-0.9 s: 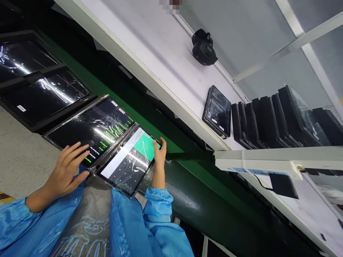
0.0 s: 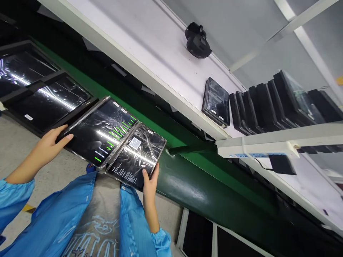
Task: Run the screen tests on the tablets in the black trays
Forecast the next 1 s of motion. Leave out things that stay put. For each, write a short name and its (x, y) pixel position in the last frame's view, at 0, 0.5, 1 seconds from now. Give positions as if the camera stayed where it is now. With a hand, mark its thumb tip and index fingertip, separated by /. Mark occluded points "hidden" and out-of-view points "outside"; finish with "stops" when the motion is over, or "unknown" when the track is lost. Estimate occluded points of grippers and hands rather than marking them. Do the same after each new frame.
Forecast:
left hand: (72, 133)/(67, 125) (67, 130)/(71, 125) (65, 130)/(70, 126)
right hand: (145, 168)/(158, 161) (149, 158)/(168, 152) (135, 173)/(137, 161)

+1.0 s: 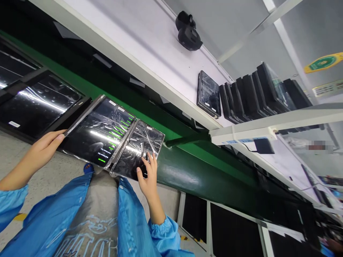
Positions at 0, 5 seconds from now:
film-wrapped tablet with two labels: (99, 133) (219, 153)
film-wrapped tablet: (139, 151) (231, 157)
left hand: (63, 135)/(66, 130) (144, 128)/(145, 124)
right hand: (140, 169)/(141, 158) (155, 151)/(157, 145)

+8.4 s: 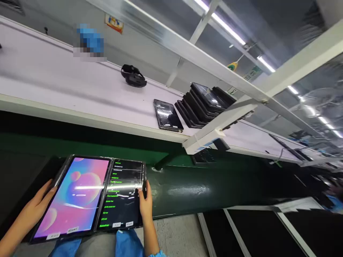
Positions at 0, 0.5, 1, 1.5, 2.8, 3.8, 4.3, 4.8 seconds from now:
film-wrapped tablet with two labels: (75, 196) (80, 192) (80, 192) (74, 196) (79, 190) stops
left hand: (54, 184)/(52, 180) (66, 172)/(65, 167) (77, 158)/(69, 158) (57, 181)/(60, 173) (69, 208)/(52, 185) (62, 208)/(50, 184) (53, 217)/(46, 191) (55, 219)/(47, 192)
right hand: (141, 188)/(147, 180) (139, 170)/(147, 163) (140, 170)/(146, 164) (142, 173)/(146, 167) (143, 195)/(145, 189) stops

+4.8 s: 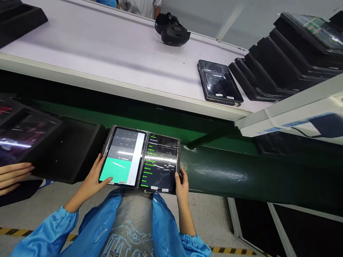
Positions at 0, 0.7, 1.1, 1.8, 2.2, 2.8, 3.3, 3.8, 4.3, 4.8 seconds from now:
left hand: (110, 176)/(103, 156) (133, 138)/(120, 122) (132, 132)/(121, 122) (108, 141)/(110, 135) (109, 142)/(110, 135) (106, 169)/(101, 153) (113, 174)/(100, 153) (104, 165)/(100, 152) (103, 165)/(100, 154) (109, 169)/(101, 154)
right hand: (177, 173)/(179, 168) (178, 173)/(179, 168) (178, 174)/(179, 168) (133, 166)/(130, 159) (131, 163)/(128, 155) (140, 164)/(138, 155) (140, 171)/(140, 161) (140, 159)/(137, 152) (137, 140)/(134, 135) (138, 147)/(132, 141)

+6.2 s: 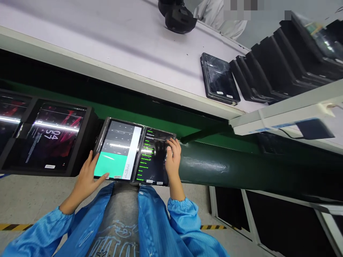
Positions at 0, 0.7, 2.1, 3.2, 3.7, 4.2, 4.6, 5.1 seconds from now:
film-wrapped tablet with two labels: (118, 151) (120, 152) (132, 172) (225, 148) (226, 138) stops
film-wrapped tablet with two labels: (155, 157) (156, 158) (173, 177) (246, 153) (242, 139) stops
film-wrapped tablet with one label: hidden hidden hidden hidden (117, 146) (117, 146) (112, 155) (119, 156)
film-wrapped tablet with one label: hidden hidden hidden hidden (172, 159) (167, 164) (154, 163) (155, 163)
left hand: (107, 172)/(97, 153) (110, 127)/(105, 119) (113, 149)/(116, 143) (219, 135)/(213, 136) unknown
right hand: (169, 147)/(165, 141) (172, 142)/(173, 139) (194, 178)/(184, 170) (256, 150)/(241, 148) unknown

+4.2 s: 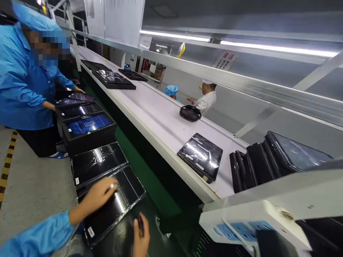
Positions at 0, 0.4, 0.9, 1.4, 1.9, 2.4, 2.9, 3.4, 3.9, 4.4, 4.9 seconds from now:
film-wrapped tablet with one label: (99, 162) (93, 165) (96, 169) (97, 171) (98, 171) (99, 171) (99, 171) (93, 162) stops
left hand: (110, 182)/(112, 180) (121, 165)/(126, 161) (104, 155)/(110, 152) (81, 154)/(81, 153) (90, 159)/(93, 153) (86, 160)/(90, 154) (84, 162)/(89, 155) (120, 165)/(125, 161) stops
right hand: (134, 218)/(137, 210) (129, 198)/(140, 199) (129, 202)/(141, 203) (124, 215)/(128, 214) (124, 214)/(130, 214) (120, 211)/(130, 209) (116, 204)/(123, 199) (134, 198)/(142, 197) (134, 199)/(139, 198) (134, 199)/(140, 198) (135, 198)/(142, 196)

